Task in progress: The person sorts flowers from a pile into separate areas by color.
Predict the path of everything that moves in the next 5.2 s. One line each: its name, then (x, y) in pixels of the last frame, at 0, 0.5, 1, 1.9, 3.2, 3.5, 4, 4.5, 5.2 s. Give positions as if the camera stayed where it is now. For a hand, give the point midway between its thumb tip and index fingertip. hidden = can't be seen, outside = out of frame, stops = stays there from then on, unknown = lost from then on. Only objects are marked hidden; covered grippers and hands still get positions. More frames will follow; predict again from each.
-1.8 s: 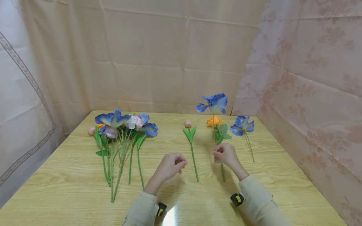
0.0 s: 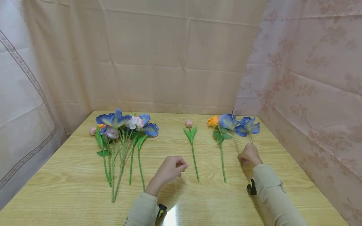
pink tulip: (139, 148) (139, 148) (139, 148) (139, 147) (142, 148) (145, 144) (152, 140) (160, 136) (174, 138)
left hand: (188, 167) (185, 165) (155, 154) (139, 159) (143, 158) (147, 154) (154, 149) (163, 152) (177, 156)
right hand: (241, 157) (240, 155) (229, 150) (223, 153) (217, 157) (216, 158) (213, 160) (199, 165) (179, 170)

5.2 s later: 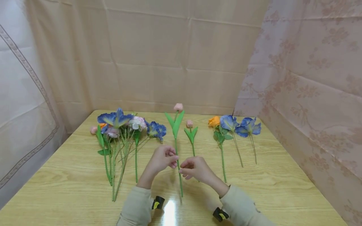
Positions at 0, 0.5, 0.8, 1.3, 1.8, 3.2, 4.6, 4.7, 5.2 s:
pink tulip: (176, 138) (178, 138) (179, 139) (186, 140) (185, 141) (182, 145) stops
left hand: (178, 156) (181, 156) (182, 156) (181, 157) (181, 158) (181, 162) (146, 146) (137, 146) (114, 150)
right hand: (180, 170) (180, 170) (183, 170) (189, 163) (189, 159) (190, 163) (189, 165) stops

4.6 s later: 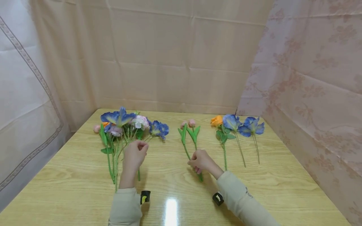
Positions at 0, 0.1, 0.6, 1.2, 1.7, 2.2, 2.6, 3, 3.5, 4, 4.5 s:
blue iris flower: (119, 121) (119, 121) (119, 121) (119, 121) (119, 122) (119, 119) (119, 110) (132, 108) (154, 112) (175, 119) (175, 120)
left hand: (148, 145) (139, 145) (117, 149) (122, 148) (123, 154) (122, 148) (123, 141) (133, 140) (157, 145) (176, 152) (179, 154)
right hand: (191, 165) (191, 165) (192, 166) (191, 166) (191, 167) (190, 167) (190, 167) (190, 167) (184, 164) (179, 164) (180, 167)

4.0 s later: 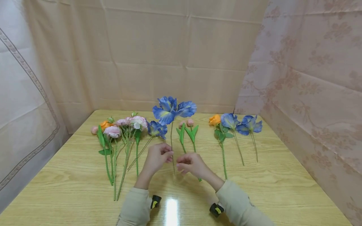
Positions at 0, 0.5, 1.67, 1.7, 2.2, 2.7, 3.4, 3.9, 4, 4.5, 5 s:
blue iris flower: (173, 119) (173, 120) (188, 112) (190, 111) (230, 104) (239, 107) (240, 118) (243, 119) stops
left hand: (174, 152) (177, 154) (181, 155) (181, 155) (180, 156) (180, 157) (180, 160) (181, 161) (181, 161) (180, 160) (168, 154)
right hand: (177, 164) (179, 167) (193, 157) (194, 155) (224, 143) (241, 144) (245, 153) (244, 153) (244, 153) (234, 145) (225, 147)

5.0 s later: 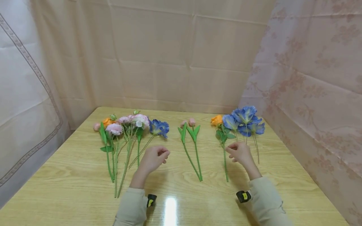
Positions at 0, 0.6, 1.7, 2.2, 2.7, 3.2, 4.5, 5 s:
pink tulip: (106, 144) (106, 144) (106, 144) (106, 144) (102, 133) (117, 120) (158, 122) (174, 127)
left hand: (170, 153) (133, 147) (109, 167) (108, 168) (106, 160) (121, 148) (161, 155) (176, 162)
right hand: (227, 148) (223, 151) (221, 153) (220, 154) (220, 154) (218, 155) (204, 159) (193, 165)

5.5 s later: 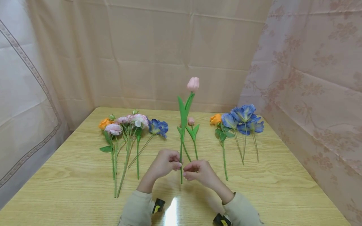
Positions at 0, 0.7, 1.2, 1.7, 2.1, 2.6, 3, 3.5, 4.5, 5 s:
pink tulip: (183, 128) (186, 130) (188, 133) (187, 136) (190, 139) stops
left hand: (182, 165) (186, 166) (185, 164) (184, 165) (183, 166) (181, 167) (180, 166) (151, 150) (111, 166) (110, 170)
right hand: (184, 172) (186, 174) (193, 171) (198, 168) (199, 166) (200, 166) (200, 166) (198, 166) stops

